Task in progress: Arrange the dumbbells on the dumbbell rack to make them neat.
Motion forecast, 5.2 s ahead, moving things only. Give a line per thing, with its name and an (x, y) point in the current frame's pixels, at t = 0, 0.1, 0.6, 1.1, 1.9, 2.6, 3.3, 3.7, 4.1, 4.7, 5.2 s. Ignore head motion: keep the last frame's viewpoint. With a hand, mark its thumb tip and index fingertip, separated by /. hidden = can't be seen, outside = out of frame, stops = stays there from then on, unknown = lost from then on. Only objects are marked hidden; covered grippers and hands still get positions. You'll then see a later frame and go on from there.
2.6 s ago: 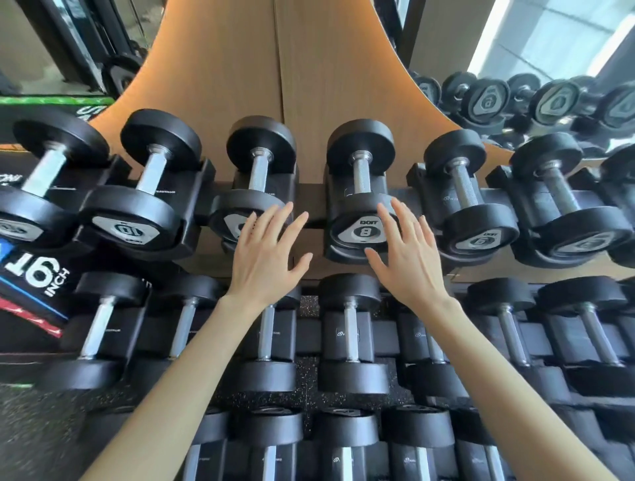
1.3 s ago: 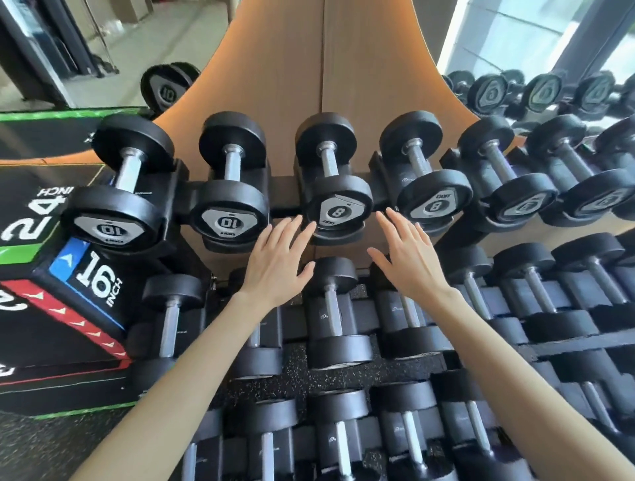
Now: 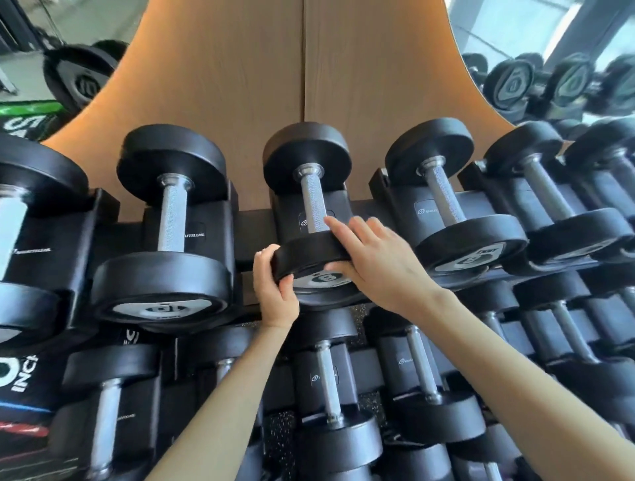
left hand: (284, 269)/(277, 243) (282, 274)/(277, 249) (345, 259)/(336, 227) (315, 252)/(303, 235) (360, 254)/(335, 228) (318, 258)/(302, 239) (240, 438)/(230, 370) outside outside (77, 369)/(72, 306) (163, 293)/(159, 246)
right hand: (325, 258)/(333, 215) (308, 262)/(313, 218) (369, 263)/(363, 244) (348, 259)/(354, 231) (367, 257)/(362, 245) (349, 252)/(361, 226) (342, 415)/(359, 350) outside outside (182, 365)/(207, 301) (203, 287)/(214, 245)

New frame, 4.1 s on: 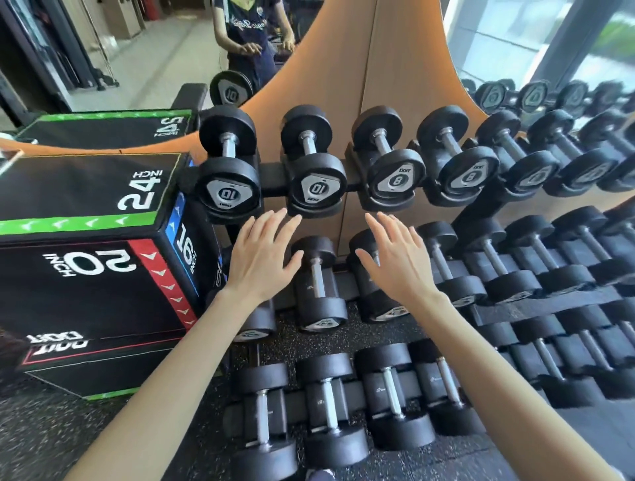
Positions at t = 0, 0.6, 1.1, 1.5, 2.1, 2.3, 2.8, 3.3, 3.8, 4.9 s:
left hand: (297, 250)/(292, 220) (308, 185)/(302, 164) (331, 166)/(318, 154) (318, 164)/(306, 157) (298, 185)/(292, 174) (307, 174)/(298, 161) (319, 161)/(313, 149) (289, 170)/(288, 163) (331, 164)/(325, 152) (297, 174)/(291, 171)
right hand: (360, 249)/(372, 214) (350, 185)/(357, 162) (339, 173)/(340, 157) (329, 167)/(333, 164) (315, 162)/(320, 151) (329, 172)/(334, 159) (325, 167)/(331, 165) (297, 167)/(323, 159) (332, 172)/(333, 172) (310, 164)/(317, 157)

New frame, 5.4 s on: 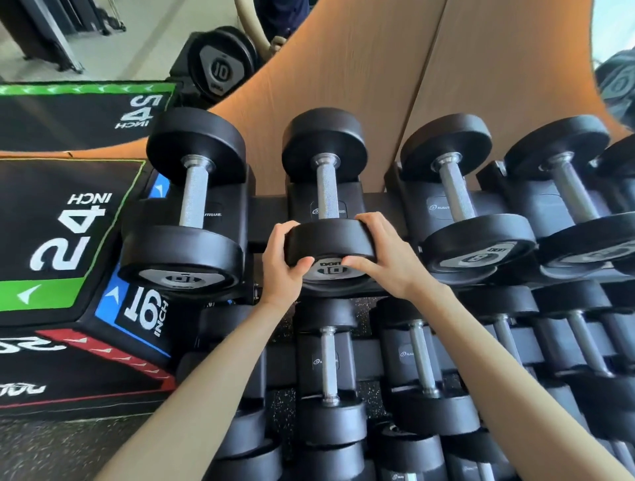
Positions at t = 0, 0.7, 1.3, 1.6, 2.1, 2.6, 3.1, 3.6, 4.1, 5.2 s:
left hand: (313, 239)/(301, 224) (291, 293)/(285, 250) outside/(126, 415) outside/(42, 415) (57, 379)/(85, 314) (171, 266)/(166, 219) (145, 254)/(148, 221) (150, 265)/(155, 232) (199, 262)/(201, 224) (131, 264)/(149, 224)
right hand: (340, 254)/(351, 218) (368, 280)/(387, 239) outside/(243, 442) outside/(160, 436) (168, 390)/(195, 332) (189, 265)/(211, 223) (145, 255)/(204, 229) (161, 257)/(200, 223) (194, 262)/(230, 246) (181, 265)/(218, 233)

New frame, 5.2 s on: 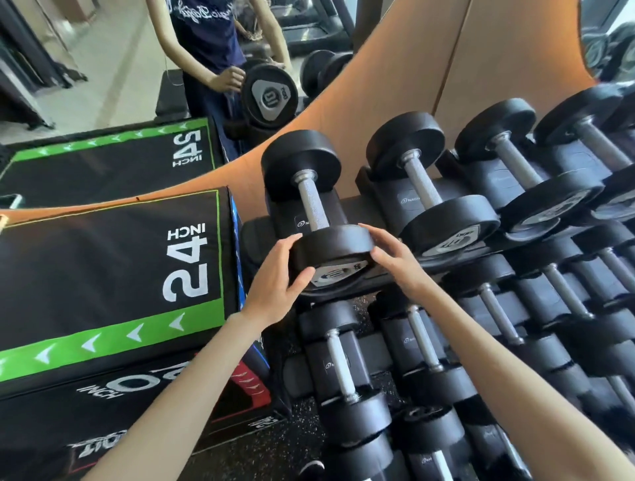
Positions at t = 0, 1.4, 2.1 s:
left hand: (311, 264)/(299, 233) (323, 261)/(307, 232) (332, 252)/(321, 228)
right hand: (360, 255)/(356, 229) (347, 253)/(343, 229) (363, 249)/(371, 217)

